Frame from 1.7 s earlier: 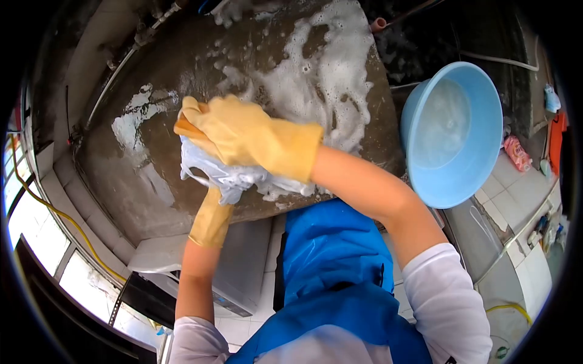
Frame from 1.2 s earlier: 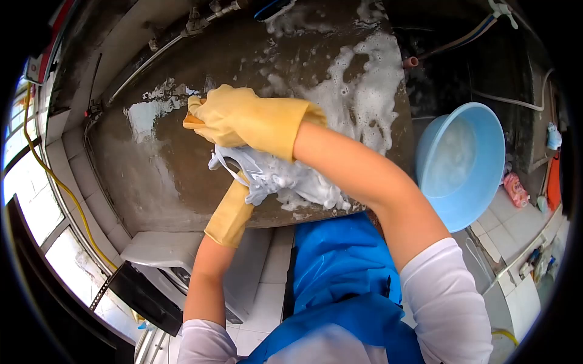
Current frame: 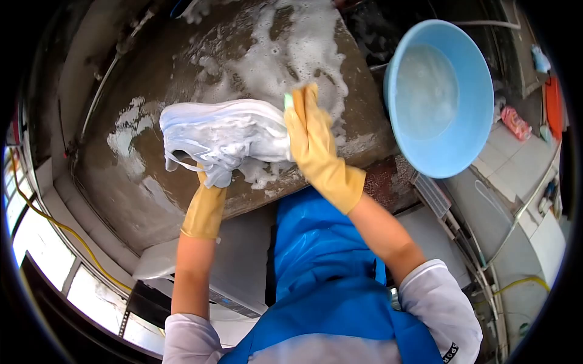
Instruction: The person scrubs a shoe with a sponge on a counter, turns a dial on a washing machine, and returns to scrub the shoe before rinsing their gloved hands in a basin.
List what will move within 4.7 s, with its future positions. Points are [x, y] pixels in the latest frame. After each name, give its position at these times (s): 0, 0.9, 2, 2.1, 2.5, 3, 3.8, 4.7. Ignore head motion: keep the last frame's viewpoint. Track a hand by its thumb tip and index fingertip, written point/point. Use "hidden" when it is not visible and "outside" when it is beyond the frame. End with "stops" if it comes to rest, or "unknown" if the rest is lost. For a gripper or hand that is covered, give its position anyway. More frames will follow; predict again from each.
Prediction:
white sneaker: hidden [225, 107] [206, 115] [205, 113] [203, 126] [202, 108] [206, 105] [211, 103]
orange and green sponge: [295, 105] [269, 93] [211, 27] [226, 104] [188, 44] [227, 137] [238, 153] [267, 137]
right hand: [294, 131]/[296, 109] [272, 94]/[277, 70] [217, 61]/[219, 37] [226, 109]/[229, 84] [196, 77]/[194, 52] [225, 146]/[228, 114] [240, 151]/[235, 126] [260, 152]/[267, 129]

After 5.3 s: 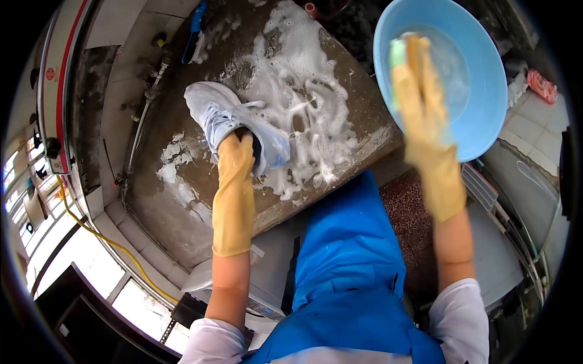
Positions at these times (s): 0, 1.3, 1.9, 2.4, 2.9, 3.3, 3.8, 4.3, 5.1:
white sneaker: [231, 123] [227, 113] [225, 112] [234, 101] [239, 95] [235, 101] [235, 101] [231, 107] [229, 108]
orange and green sponge: [405, 59] [283, 116] [246, 116] [272, 103] [286, 137] [275, 110] [281, 115] [258, 77] [261, 131]
left hand: [243, 126]/[231, 116] [267, 129]/[264, 123] [273, 113]/[263, 109] [276, 125]/[277, 125] [284, 114]/[282, 109] [278, 121]/[278, 109] [283, 116]/[280, 110] [272, 124]/[273, 114] [273, 119]/[270, 108]
right hand: [399, 85]/[392, 58] [288, 128]/[271, 106] [250, 129]/[244, 105] [271, 116]/[277, 87] [285, 125]/[285, 101] [278, 111]/[273, 87] [287, 123]/[278, 98] [265, 109]/[262, 82] [264, 137]/[259, 111]

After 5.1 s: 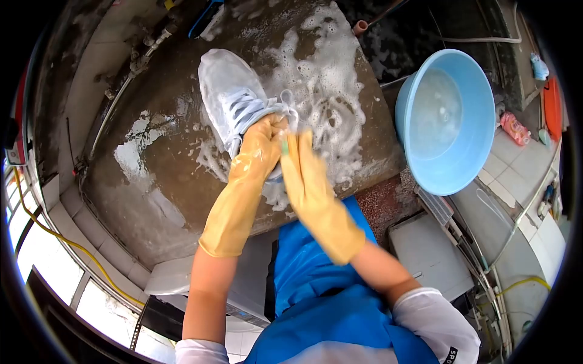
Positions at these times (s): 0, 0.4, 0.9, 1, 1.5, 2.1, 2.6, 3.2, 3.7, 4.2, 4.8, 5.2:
white sneaker: [237, 105] [236, 104] [236, 103] [236, 103] [235, 104] [265, 111] [291, 138] [251, 134] [249, 130] [260, 120] [265, 125] [264, 132]
orange and green sponge: [290, 147] [291, 110] [288, 159] [290, 130] [287, 128] [347, 186] [425, 107] [281, 146] [240, 123] [264, 136] [270, 139] [277, 152]
left hand: [288, 129]/[286, 115] [285, 131]/[284, 120] [284, 132]/[284, 118] [283, 132]/[285, 119] [282, 134]/[281, 120] [273, 161]/[279, 146] [239, 162]/[250, 153] [285, 158]/[268, 133] [297, 129]/[290, 115] [295, 130]/[298, 124] [293, 149]/[294, 143] [297, 145]/[297, 124]
right hand: [290, 154]/[293, 126] [290, 130]/[292, 104] [290, 161]/[293, 128] [291, 141]/[293, 110] [286, 144]/[291, 115] [346, 198]/[352, 179] [421, 115]/[435, 91] [288, 168]/[285, 122] [256, 143]/[247, 102] [256, 145]/[251, 120] [272, 145]/[258, 125] [275, 169]/[258, 147]

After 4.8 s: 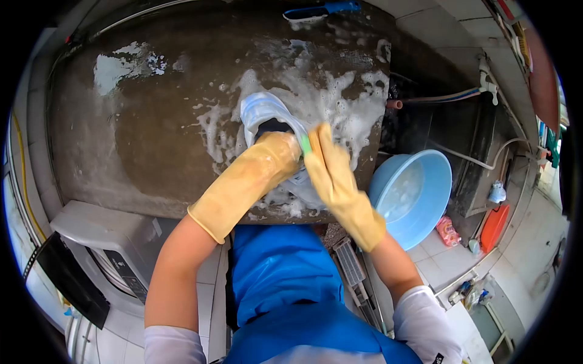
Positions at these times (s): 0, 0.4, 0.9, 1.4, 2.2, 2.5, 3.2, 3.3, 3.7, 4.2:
white sneaker: [278, 127] [275, 132] [274, 109] [281, 137] [282, 154] [282, 153] [295, 160] [295, 161] [286, 157] [289, 147]
orange and green sponge: [310, 144] [307, 157] [249, 118] [318, 176] [317, 189] [308, 185] [294, 197] [295, 211] [290, 180] [275, 180]
left hand: [290, 161]/[290, 156] [296, 159]/[305, 143] [292, 162]/[301, 145] [282, 165]/[287, 150] [288, 134]/[276, 133] [285, 136]/[280, 133] [324, 121]/[301, 130] [324, 121]/[301, 130] [319, 118]/[300, 124] [317, 120]/[293, 130]
right hand: [307, 149]/[309, 126] [294, 169]/[294, 143] [272, 152]/[273, 124] [315, 194]/[325, 161] [307, 198]/[327, 175] [299, 196]/[315, 173] [288, 198]/[308, 177] [289, 204]/[305, 185] [285, 191]/[299, 174] [273, 195]/[291, 174]

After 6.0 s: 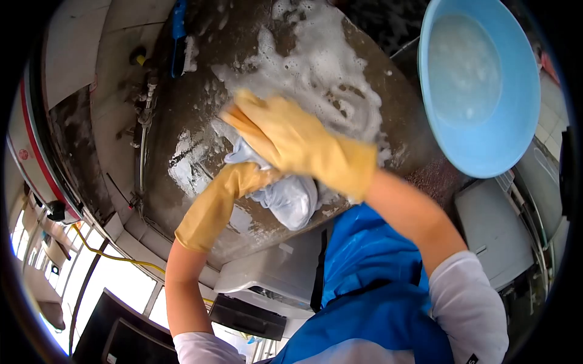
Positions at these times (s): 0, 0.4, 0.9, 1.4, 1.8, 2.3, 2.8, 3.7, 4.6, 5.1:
white sneaker: [281, 185] [267, 170] [275, 164] [272, 173] [255, 159] [265, 161] [282, 155] [260, 151] [277, 160] [271, 157]
orange and green sponge: [237, 118] [263, 126] [310, 215] [281, 162] [271, 141] [286, 159] [328, 195] [271, 156] [319, 162] [295, 129]
left hand: [269, 177]/[277, 162] [266, 175]/[272, 170] [268, 164]/[276, 153] [264, 156]/[272, 141] [214, 129]/[231, 128] [258, 142]/[268, 143] [258, 144]/[245, 150] [266, 160]/[259, 141] [271, 167]/[259, 148] [266, 165]/[246, 150]
right hand: [259, 144]/[243, 120] [265, 152]/[260, 126] [307, 211]/[303, 192] [289, 195]/[288, 168] [280, 158]/[275, 143] [295, 182]/[292, 149] [322, 193]/[316, 166] [294, 176]/[278, 154] [318, 162]/[307, 140] [313, 153]/[302, 133]

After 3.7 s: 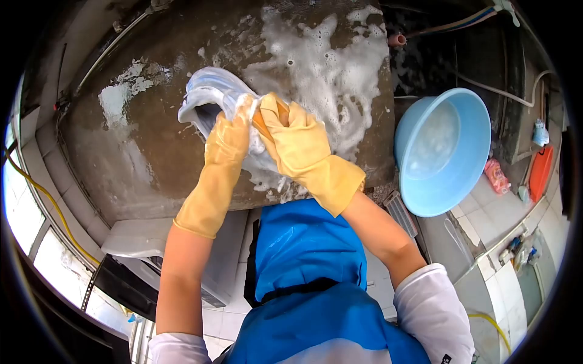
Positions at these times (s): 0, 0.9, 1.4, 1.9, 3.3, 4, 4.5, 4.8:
white sneaker: [239, 109] [250, 126] [248, 121] [275, 120] [261, 112] [260, 114] [262, 110] [261, 105]
orange and green sponge: [267, 118] [309, 146] [313, 107] [329, 48] [285, 36] [297, 35] [298, 105] [287, 107]
left hand: [242, 121]/[242, 100] [239, 130]/[241, 105] [236, 126]/[230, 101] [273, 130]/[263, 117] [232, 82]/[265, 84] [238, 91]/[263, 100] [237, 86]/[266, 91] [228, 84]/[263, 87]
right hand: [277, 148]/[279, 119] [308, 145]/[308, 121] [312, 135]/[320, 113] [327, 63]/[339, 43] [275, 66]/[286, 40] [289, 53]/[298, 35] [296, 104]/[310, 82] [294, 103]/[296, 73]

